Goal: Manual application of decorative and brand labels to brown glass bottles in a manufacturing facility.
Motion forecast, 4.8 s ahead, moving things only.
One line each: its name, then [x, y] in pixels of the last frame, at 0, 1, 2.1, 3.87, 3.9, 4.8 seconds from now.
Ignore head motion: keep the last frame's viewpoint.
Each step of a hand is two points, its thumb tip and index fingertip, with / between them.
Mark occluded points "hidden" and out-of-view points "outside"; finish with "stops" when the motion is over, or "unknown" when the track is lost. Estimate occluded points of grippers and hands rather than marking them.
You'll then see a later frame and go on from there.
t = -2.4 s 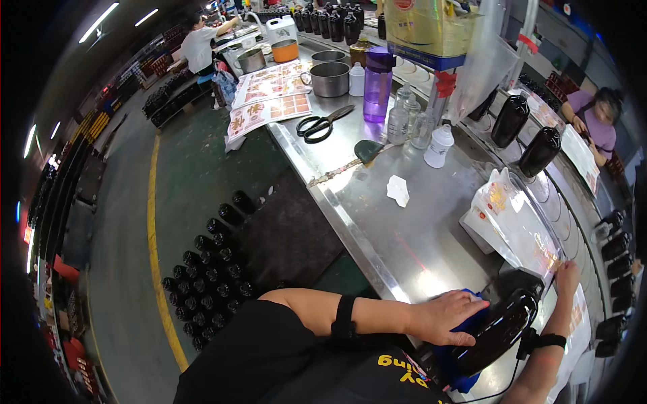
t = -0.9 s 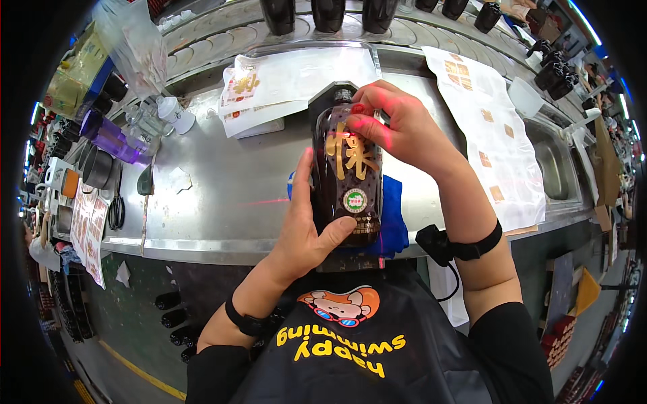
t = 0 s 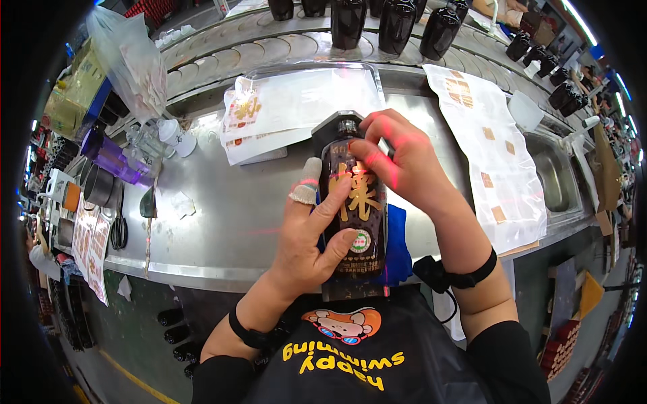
left hand: [352, 230]/[345, 182] [354, 220]/[347, 171] [350, 261]/[339, 172] [333, 157]/[337, 146] [333, 158]/[337, 146] [326, 144]/[339, 143]
right hand: [356, 152]/[370, 145] [366, 206]/[360, 165] [370, 257]/[379, 174] [373, 155]/[364, 140] [373, 156]/[365, 139] [371, 148]/[360, 138]

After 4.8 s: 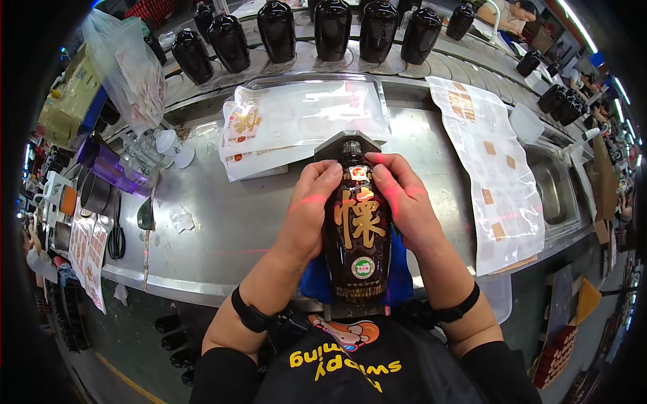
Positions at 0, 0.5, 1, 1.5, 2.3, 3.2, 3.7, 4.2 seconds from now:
green plastic squeegee: hidden hidden [362, 157] [368, 160] [410, 187] [353, 180] [370, 274] [369, 304]
large gold character label: [360, 224] [362, 224] [364, 229] [360, 231] [362, 224] [348, 219] [357, 207] [357, 214]
left hand: [330, 165]/[343, 163] [331, 178]/[341, 164] [358, 190]/[349, 170] [354, 192]/[343, 171] [353, 207]/[366, 165] [358, 297]/[325, 232] [358, 287]/[315, 221] [339, 269]/[316, 212]
right hand: [376, 169]/[364, 157] [381, 165]/[372, 153] [344, 156]/[338, 137] [355, 151]/[362, 132] [410, 166]/[407, 163] [370, 196]/[371, 182] [382, 300]/[381, 296] [382, 315]/[376, 311]

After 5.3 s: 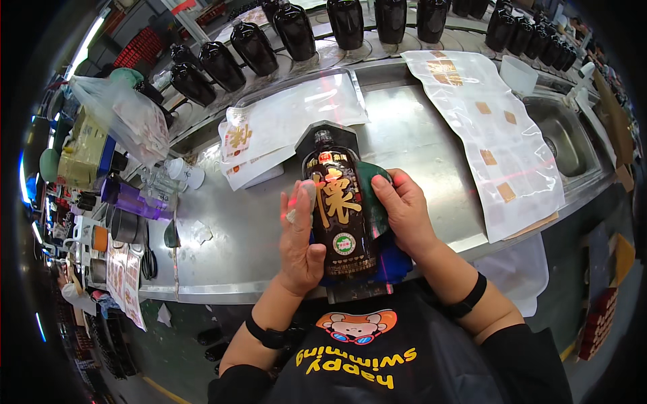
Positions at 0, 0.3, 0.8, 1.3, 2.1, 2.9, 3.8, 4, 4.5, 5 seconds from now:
green plastic squeegee: [373, 196] [376, 199] [374, 200] [375, 200] [367, 170] [377, 168] [365, 134] [382, 176] [355, 241] [375, 300]
large gold character label: [337, 202] [337, 202] [339, 205] [337, 205] [339, 205] [339, 204] [354, 193] [345, 203] [349, 196] [344, 191]
left hand: [322, 247]/[304, 184] [343, 255]/[350, 204] [333, 202]/[351, 176] [326, 216]/[333, 178] [323, 211]/[330, 177] [352, 244]/[358, 195] [363, 272]/[313, 211] [361, 258]/[323, 174] [359, 283]/[313, 216] [359, 272]/[308, 216]
right hand: [374, 179]/[367, 180] [379, 180]/[370, 181] [377, 182]/[367, 185] [377, 184]/[368, 184] [360, 164]/[364, 155] [365, 164]/[374, 149] [356, 158]/[362, 143] [376, 159]/[377, 156] [366, 252]/[354, 243] [393, 300]/[375, 296]

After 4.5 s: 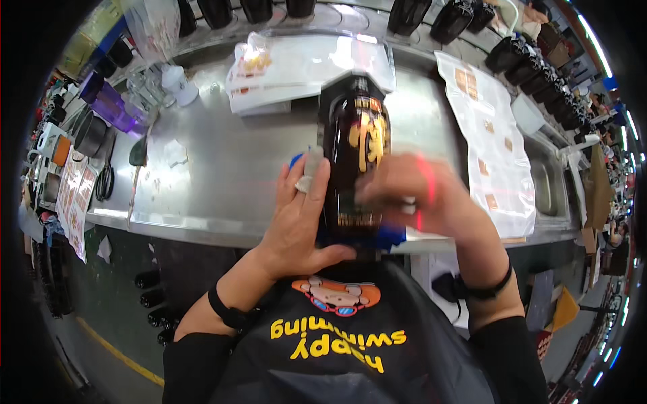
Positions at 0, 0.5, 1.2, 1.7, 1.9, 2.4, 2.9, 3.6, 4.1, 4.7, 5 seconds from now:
dark brown glass bottle: [356, 162] [353, 157] [360, 158] [358, 155] [360, 155] [349, 159] [351, 165] [350, 166] [351, 163] [345, 158] [342, 160]
green plastic squeegee: [372, 192] [365, 262] [381, 165] [388, 156] [388, 155] [385, 112] [362, 81] [358, 90] [358, 85] [355, 204] [369, 141]
large gold character label: [368, 149] [361, 144] [362, 145] [362, 152] [362, 150] [354, 159] [357, 166] [356, 166] [355, 161] [345, 150] [333, 150]
left hand: [351, 241]/[324, 158] [349, 231]/[313, 158] [352, 214]/[347, 143] [344, 156]/[353, 116] [360, 142]/[369, 107] [349, 119]/[334, 85] [356, 127]/[345, 106] [355, 129]/[347, 109] [352, 121]/[340, 97] [344, 232]/[311, 161] [343, 231]/[302, 161]
right hand: [377, 207]/[373, 193] [380, 267]/[371, 257] [388, 160]/[387, 159] [393, 143]/[382, 142] [393, 142]/[380, 142] [381, 108]/[378, 100] [362, 86]/[362, 80] [349, 91]/[348, 84] [349, 83]/[350, 74] [373, 211]/[373, 198] [386, 162]/[389, 148]

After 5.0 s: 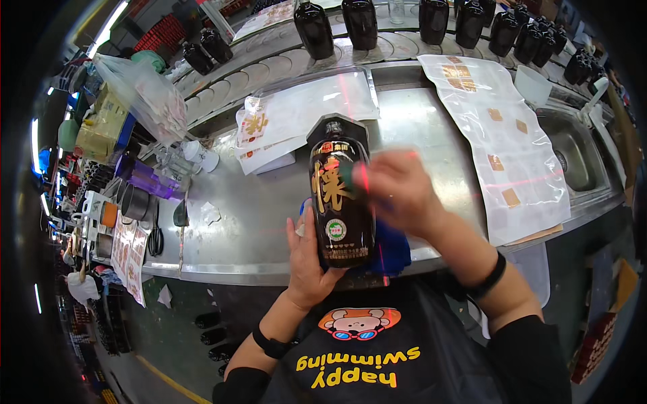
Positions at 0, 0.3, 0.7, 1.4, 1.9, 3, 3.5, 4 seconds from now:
green plastic squeegee: [352, 179] [396, 165] [415, 192] [360, 241] [360, 300] [392, 204] stops
large gold character label: [332, 191] [334, 189] [336, 195] [342, 182] [341, 184] [336, 187] stops
left hand: [354, 262]/[307, 206] [351, 267]/[304, 199] [361, 229]/[365, 170] [353, 259]/[319, 213] [352, 258]/[321, 212] [352, 252]/[366, 204] [348, 254]/[355, 212] [345, 236]/[353, 193]
right hand: [374, 194]/[370, 181] [387, 167]/[392, 158] [413, 184]/[412, 178] [377, 251]/[375, 236] [377, 282]/[372, 267] [393, 189]/[389, 191] stops

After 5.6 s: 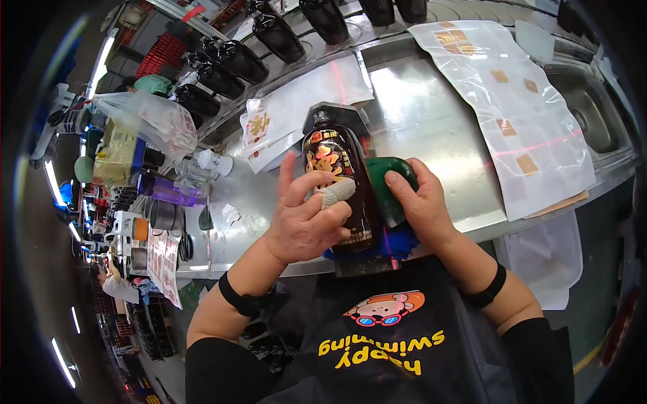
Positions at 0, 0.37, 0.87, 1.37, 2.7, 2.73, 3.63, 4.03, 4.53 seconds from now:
dark brown glass bottle: [342, 186] [342, 184] [340, 183] [353, 182] [337, 191] [336, 193] [352, 183] stops
green plastic squeegee: [390, 187] [391, 187] [396, 181] [336, 196] hidden hidden hidden hidden hidden
large gold character label: [329, 176] [331, 174] [334, 176] [363, 172] [339, 188] [338, 188] hidden hidden hidden
small square gold label: hidden hidden hidden hidden [555, 86] [554, 83] [349, 164] [353, 162] [346, 168]
left hand: [352, 230]/[342, 212] [344, 215]/[346, 189] [317, 219]/[300, 162] [366, 244]/[320, 197] [355, 241]/[322, 201] [357, 242]/[321, 201] [377, 246]/[315, 189] [336, 167]/[311, 141] [328, 163]/[322, 141]
right hand: [386, 175]/[385, 175] [388, 175]/[388, 177] [389, 173]/[394, 163] [347, 215]/[335, 202] [554, 96]/[560, 96] [557, 93]/[563, 93] [362, 158]/[365, 147] [353, 155]/[355, 145] [354, 161]/[374, 153]

